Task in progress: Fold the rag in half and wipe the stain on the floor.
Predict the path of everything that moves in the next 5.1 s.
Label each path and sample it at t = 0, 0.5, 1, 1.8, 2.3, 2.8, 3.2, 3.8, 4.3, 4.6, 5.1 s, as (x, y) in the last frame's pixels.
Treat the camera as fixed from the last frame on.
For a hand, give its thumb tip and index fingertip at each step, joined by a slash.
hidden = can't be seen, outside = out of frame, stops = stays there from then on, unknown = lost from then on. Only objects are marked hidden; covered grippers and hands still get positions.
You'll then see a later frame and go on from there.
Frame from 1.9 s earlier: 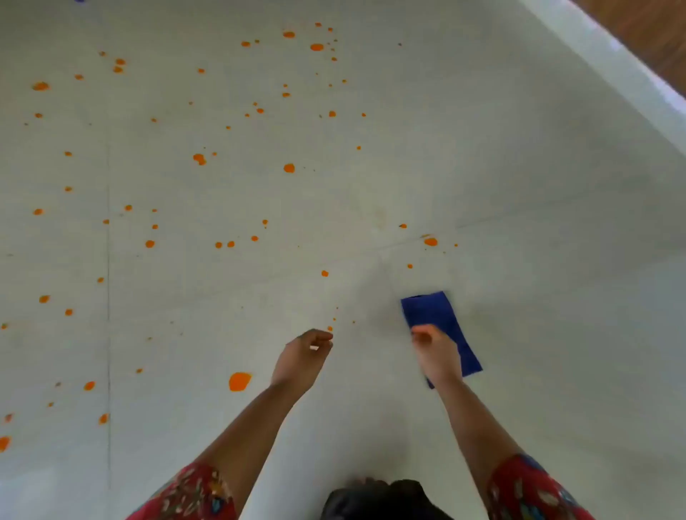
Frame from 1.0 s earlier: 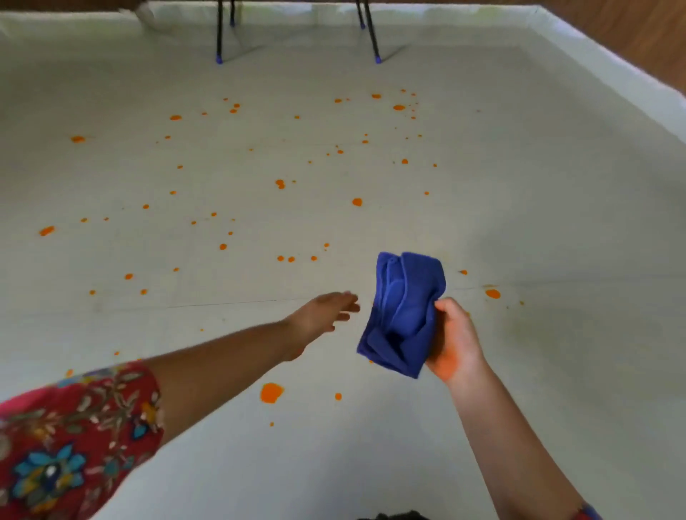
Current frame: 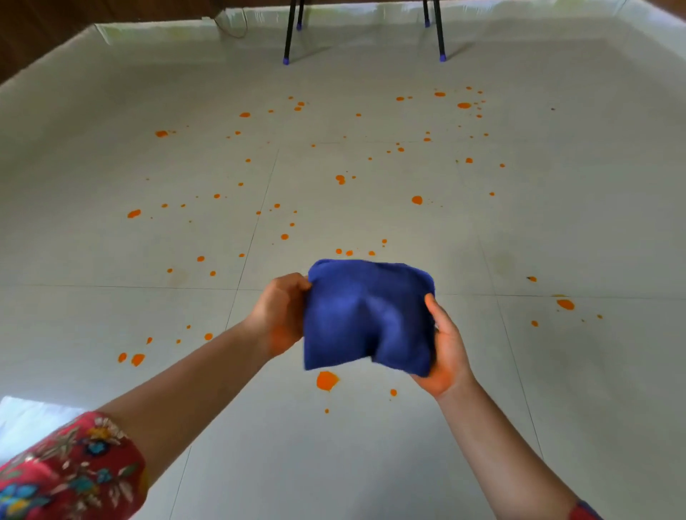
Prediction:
blue rag: (370, 313) (452, 355) (393, 418) (330, 396) (324, 411) (317, 363) (288, 338) (245, 369) (235, 404) (221, 365) (215, 363)
left hand: (313, 288)/(332, 285) (308, 359)/(318, 353) (267, 435)/(271, 395) (277, 416)/(259, 373) (262, 406)/(250, 368) (186, 398)/(165, 373) (182, 392)/(172, 368) (165, 403)/(156, 379) (139, 416)/(122, 396) (141, 417)/(125, 398) (104, 405)/(81, 389)
right hand: (419, 298)/(391, 293) (463, 363)/(452, 330) (348, 451)/(358, 407) (311, 398)/(309, 368) (307, 421)/(294, 392) (302, 370)/(289, 347) (281, 352)/(262, 334) (229, 376)/(224, 352) (227, 419)/(205, 401) (206, 377)/(197, 353) (207, 376)/(186, 363)

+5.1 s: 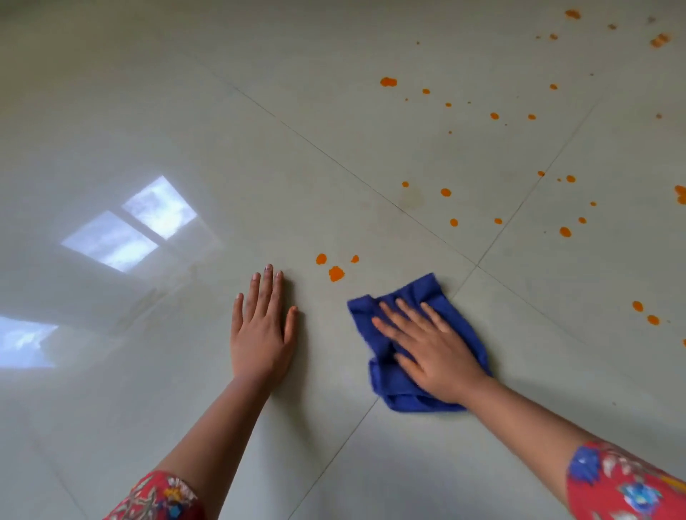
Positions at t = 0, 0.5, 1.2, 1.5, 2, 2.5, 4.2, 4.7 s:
blue rag: (419, 345) (410, 278) (352, 340) (362, 274) (338, 285) (406, 263) outside outside
left hand: (291, 307)/(275, 271) (280, 307)/(267, 274) (268, 317)/(263, 279) (272, 317)/(267, 278) (277, 312)/(270, 278) (278, 309)/(273, 276) (656, 479)/(658, 440) (663, 505)/(666, 454)
right hand: (396, 348)/(380, 313) (383, 278)/(375, 250) (326, 357)/(306, 323) (335, 275)/(332, 245) (317, 298)/(298, 273) (380, 259)/(381, 233) outside outside

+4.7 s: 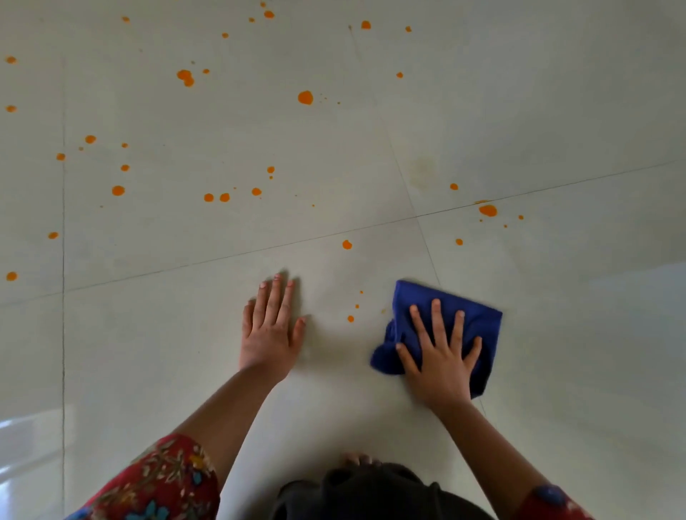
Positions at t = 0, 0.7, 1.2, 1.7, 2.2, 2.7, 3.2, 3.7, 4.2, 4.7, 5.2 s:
blue rag: (442, 336) (347, 331) (340, 281) (333, 313) (360, 333) (402, 344) (416, 269) (500, 237) (462, 257) (511, 263) (500, 254)
left hand: (299, 317)/(287, 281) (283, 315)/(283, 284) (283, 314)/(273, 282) (274, 315)/(268, 284) (282, 305)/(273, 281) (294, 294)/(289, 266) (324, 258)/(321, 244) (362, 230)/(370, 223) (391, 226)/(392, 207) (427, 226)/(431, 191) (406, 220)/(398, 185)
right hand: (398, 347)/(415, 310) (320, 350)/(323, 309) (321, 301)/(319, 267) (313, 337)/(303, 299) (339, 358)/(331, 317) (375, 360)/(374, 321) (428, 239)/(414, 253) (521, 202)/(505, 208) (428, 253)/(436, 232) (484, 269)/(519, 240) (481, 255)/(486, 227)

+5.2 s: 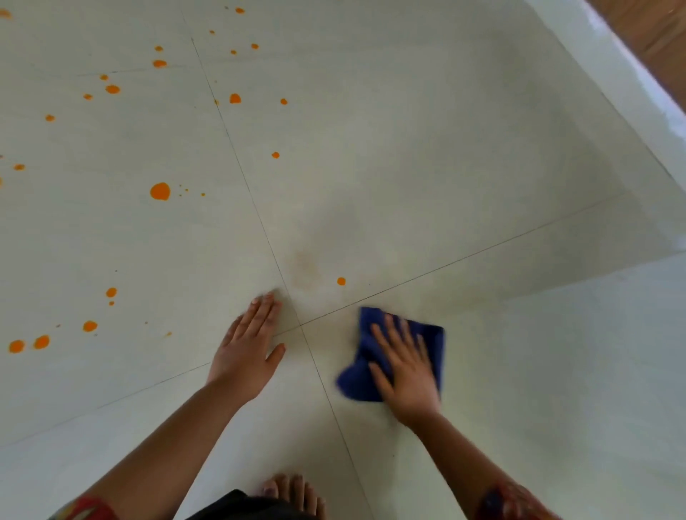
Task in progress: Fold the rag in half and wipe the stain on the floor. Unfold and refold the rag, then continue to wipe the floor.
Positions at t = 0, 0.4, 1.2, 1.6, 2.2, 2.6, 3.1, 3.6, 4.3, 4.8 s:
blue rag: (393, 356) (330, 334) (295, 283) (284, 294) (452, 267) (360, 392) (321, 344) (269, 346) (234, 335) (236, 335)
left hand: (284, 338)/(273, 294) (278, 342)/(271, 298) (240, 341)/(233, 306) (222, 321)/(215, 288) (305, 341)/(301, 296) (295, 348)/(294, 308) (200, 343)/(190, 309) (119, 350)/(97, 322) (182, 352)/(183, 357) (181, 340)/(188, 312)
right hand: (374, 360)/(379, 324) (311, 346)/(305, 310) (275, 294)/(272, 260) (271, 305)/(255, 276) (425, 261)/(443, 237) (338, 401)/(338, 358) (304, 358)/(295, 322) (248, 363)/(235, 325) (245, 335)/(248, 311) (271, 373)/(270, 370)

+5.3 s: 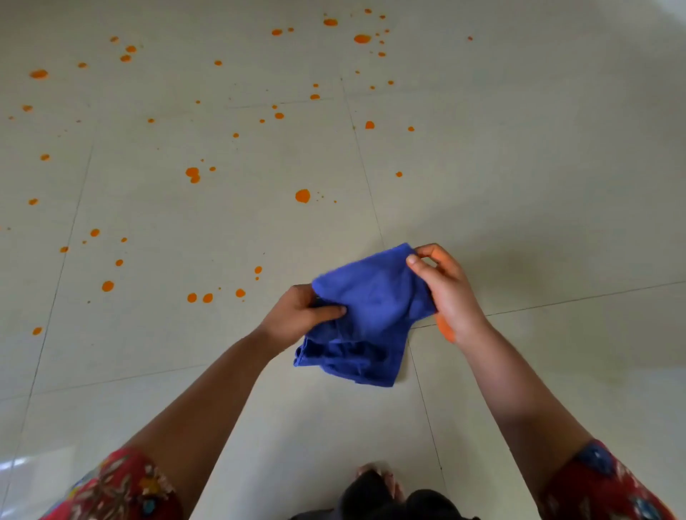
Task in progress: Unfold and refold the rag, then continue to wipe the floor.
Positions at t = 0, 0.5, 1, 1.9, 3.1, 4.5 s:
blue rag: (364, 316) (362, 318) (379, 288) (414, 169) (401, 161) (376, 256)
left hand: (346, 310)/(339, 312) (333, 270)/(335, 268) (370, 199)/(382, 223) outside/(346, 70) (345, 87)/(360, 103) (334, 277)/(334, 274)
right hand: (410, 253)/(410, 259) (400, 279)/(391, 277) (410, 280)/(397, 234) (480, 109)/(556, 134) (482, 117)/(481, 116) (442, 287)/(418, 280)

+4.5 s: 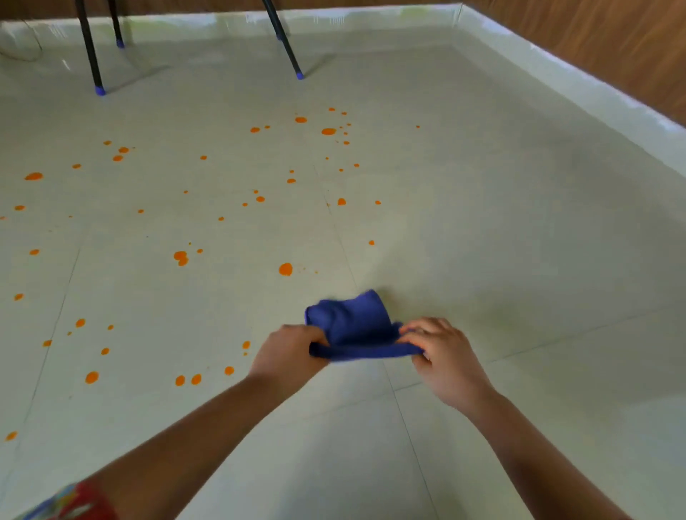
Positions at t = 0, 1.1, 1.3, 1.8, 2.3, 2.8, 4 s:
blue rag: (357, 328) (356, 355) (339, 383) (305, 381) (253, 374) (230, 400) (150, 426)
left hand: (320, 352)/(320, 350) (277, 416)/(269, 394) (222, 444)/(225, 413) (158, 445)/(153, 402) (131, 463)/(110, 412) (145, 458)/(117, 412) (58, 498)/(41, 464)
right hand: (419, 353)/(397, 347) (330, 370)/(336, 342) (312, 409)/(318, 377) (273, 384)/(290, 350) (233, 380)/(231, 353) (219, 419)/(198, 395) (142, 448)/(110, 436)

